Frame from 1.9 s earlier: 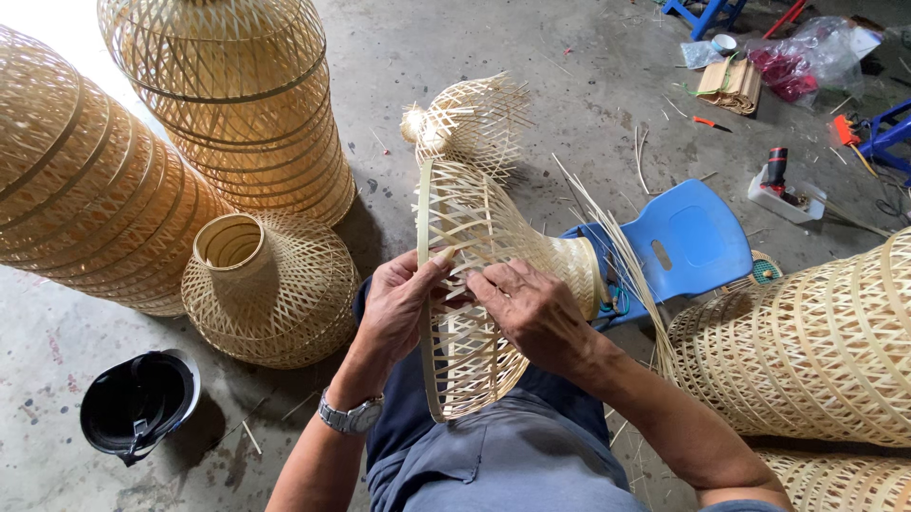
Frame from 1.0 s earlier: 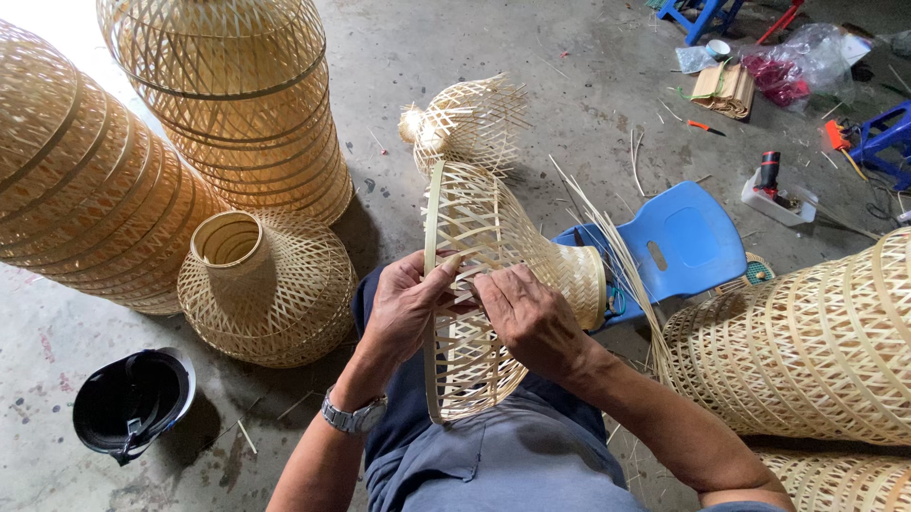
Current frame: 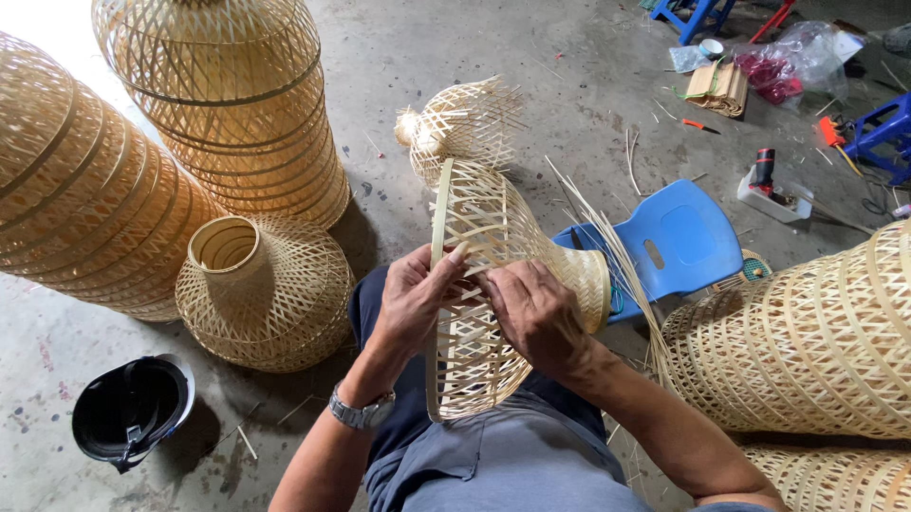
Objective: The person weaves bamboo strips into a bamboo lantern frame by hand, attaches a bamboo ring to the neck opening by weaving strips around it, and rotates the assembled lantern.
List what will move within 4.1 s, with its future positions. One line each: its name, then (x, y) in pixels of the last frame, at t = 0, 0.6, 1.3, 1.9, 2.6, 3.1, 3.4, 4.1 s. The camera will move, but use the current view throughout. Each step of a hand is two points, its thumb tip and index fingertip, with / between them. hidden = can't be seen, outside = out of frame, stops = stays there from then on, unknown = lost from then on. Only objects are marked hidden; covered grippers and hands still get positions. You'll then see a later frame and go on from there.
vase-shaped open-weave bamboo lantern frame: (504, 279) (487, 279) (491, 280) (483, 281) (442, 280) (463, 273) (475, 280) (509, 282)
long thin bamboo strip: (480, 280) (519, 308) (499, 283) (504, 289) (482, 294) (497, 310) (514, 332) (571, 364)
left hand: (454, 252)/(474, 250) (420, 210)/(443, 212) (429, 214)/(450, 222) (408, 219)/(433, 218) (329, 228)/(354, 228) (380, 206)/(356, 191) (395, 194)/(379, 179) (474, 180)/(458, 161)
right hand: (491, 289)/(493, 276) (533, 319)/(540, 304) (506, 303)/(503, 270) (514, 302)/(509, 274) (537, 293)/(552, 244) (549, 324)/(576, 268) (559, 345)/(589, 284) (564, 298)/(559, 280)

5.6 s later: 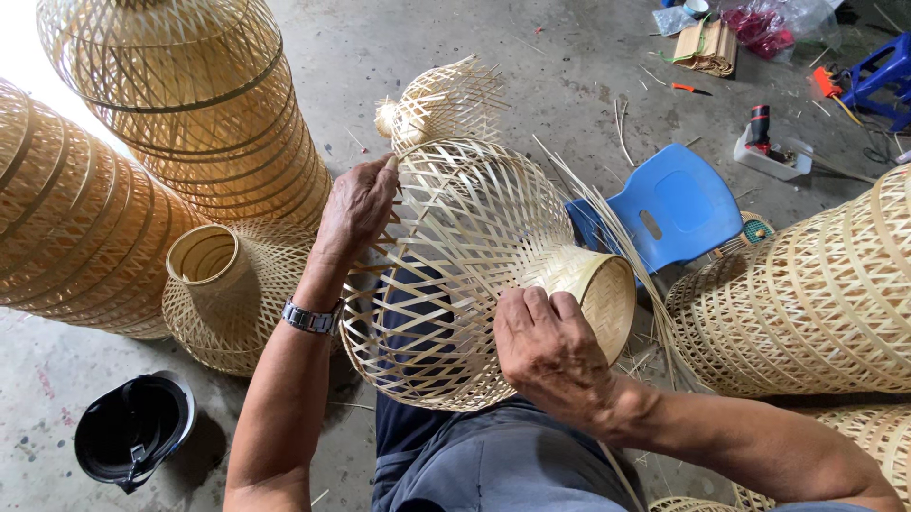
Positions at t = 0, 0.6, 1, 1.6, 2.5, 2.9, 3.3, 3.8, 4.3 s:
vase-shaped open-weave bamboo lantern frame: (473, 277) (467, 277) (464, 273) (466, 267) (476, 281) (474, 282) (475, 282) (478, 281) (493, 253)
long thin bamboo strip: (527, 334) (553, 349) (567, 390) (585, 280) (558, 179) (558, 180) (565, 177) (573, 169) (613, 217)
left hand: (394, 157)/(396, 173) (381, 160)/(382, 183) (378, 160)/(379, 161) (359, 182)/(371, 174) (364, 291)/(412, 256) (366, 296)/(412, 251) (370, 300)/(417, 247) (371, 302)/(422, 245) (373, 268)/(411, 247)
right hand: (522, 320)/(517, 292) (592, 391)/(600, 370) (606, 432)/(589, 403) (546, 322)/(573, 292) (573, 250)/(572, 244) (573, 255)/(574, 252) (581, 257)/(580, 256) (588, 257)/(582, 251) (603, 267)/(602, 257)

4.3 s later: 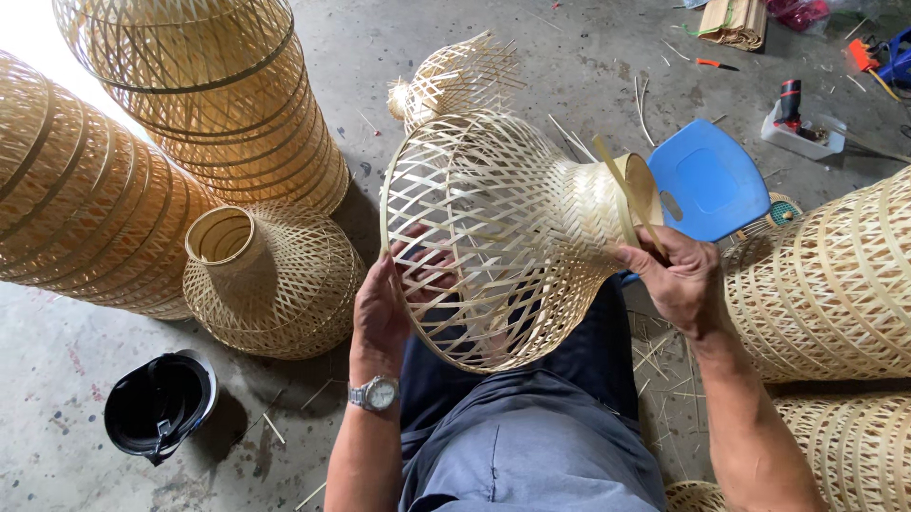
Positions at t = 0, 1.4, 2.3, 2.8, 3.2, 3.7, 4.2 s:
vase-shaped open-weave bamboo lantern frame: (505, 238) (503, 203) (508, 213) (499, 220) (504, 224) (515, 240) (499, 250)
long thin bamboo strip: (631, 199) (604, 122) (591, 299) (606, 286) (602, 297) (588, 288) (550, 272)
left hand: (385, 253)/(422, 232) (376, 198)/(414, 176) (373, 202)/(410, 179) (374, 202)/(412, 184) (383, 206)/(429, 192) (416, 210)/(463, 201) (400, 225)/(442, 211)
right hand: (619, 251)/(618, 241) (644, 197)/(634, 175) (608, 317)/(593, 309) (616, 305)/(604, 302) (613, 314)/(599, 310) (602, 309)/(589, 300) (556, 283)/(548, 273)

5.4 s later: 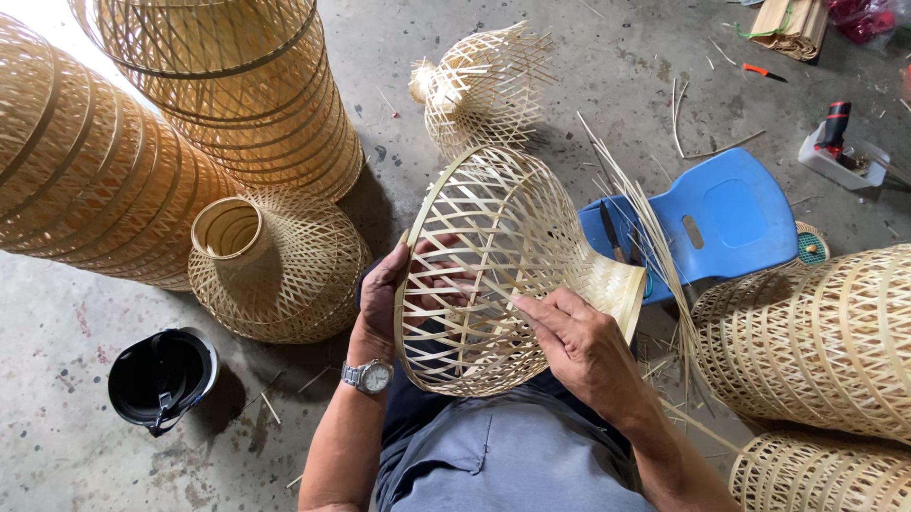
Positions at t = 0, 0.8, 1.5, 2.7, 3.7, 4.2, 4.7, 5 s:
long thin bamboo strip: (520, 303) (515, 300) (504, 291) (510, 311) (517, 327) (514, 322) (510, 330) (506, 328)
left hand: (401, 239)/(457, 237) (398, 238)/(455, 237) (404, 241)/(458, 240) (407, 258)/(456, 243) (414, 273)/(447, 248) (438, 293)/(430, 231) (456, 318)/(415, 236) (452, 315)/(413, 237)
right hand: (533, 329)/(515, 294) (528, 321)/(509, 292) (532, 323)/(500, 284) (513, 321)/(508, 303) (524, 338)/(523, 329) (526, 335)/(522, 327) (528, 340)/(520, 341) (524, 337)/(517, 340)

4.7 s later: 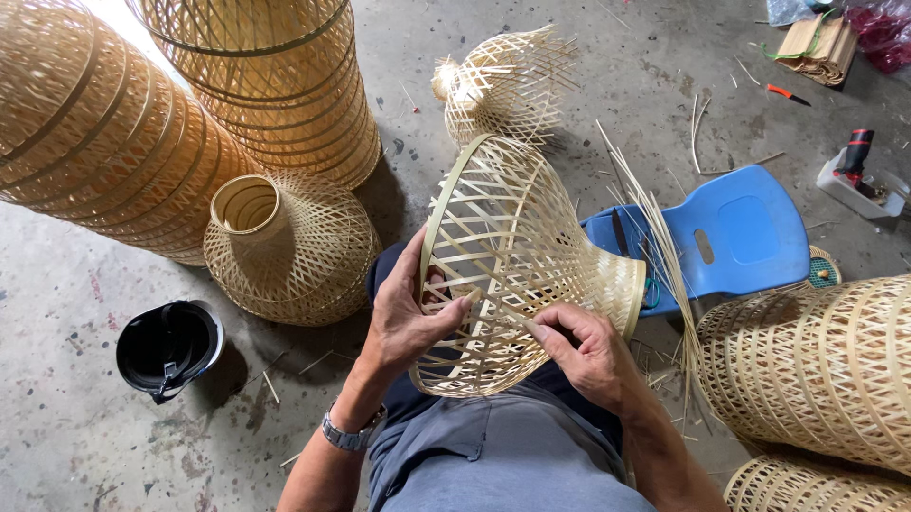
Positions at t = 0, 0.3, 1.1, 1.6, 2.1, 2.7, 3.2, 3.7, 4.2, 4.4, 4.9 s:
long thin bamboo strip: (521, 320) (517, 318) (508, 315) (503, 311) (496, 306) (492, 309) stops
left hand: (469, 303)/(435, 220) (466, 300)/(433, 221) (456, 293)/(428, 222) (453, 288)/(430, 225) (444, 284)/(422, 226) (426, 261)/(425, 221) (426, 264)/(427, 225) (431, 275)/(425, 224) (421, 278)/(430, 227) (424, 267)/(430, 230) (437, 262)/(436, 225)
right hand: (538, 332)/(528, 333) (534, 329)/(526, 331) (522, 322)/(515, 331) (517, 318)/(512, 327) (503, 311)/(498, 318) stops

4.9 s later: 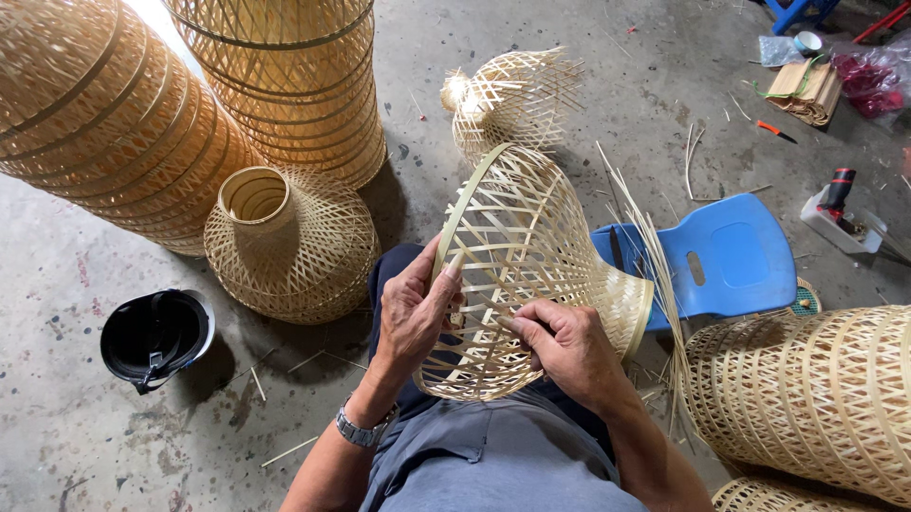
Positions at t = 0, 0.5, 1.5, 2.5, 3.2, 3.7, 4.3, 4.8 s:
long thin bamboo strip: (503, 319) (500, 315) (510, 316) (492, 294) (489, 292) (484, 294) (532, 327) (532, 332)
left hand: (457, 265)/(455, 229) (453, 261)/(456, 226) (454, 258)/(462, 232) (449, 268)/(471, 237) (444, 266)/(470, 235) (448, 268)/(471, 240) (465, 278)/(476, 250) (466, 279)/(474, 247)
right hand: (512, 323)/(510, 329) (511, 322)/(508, 324) (514, 320)/(516, 323) (484, 295)/(481, 266) (482, 279)/(488, 274) (484, 304)/(471, 272) (498, 311)/(487, 275) (500, 304)/(492, 275)

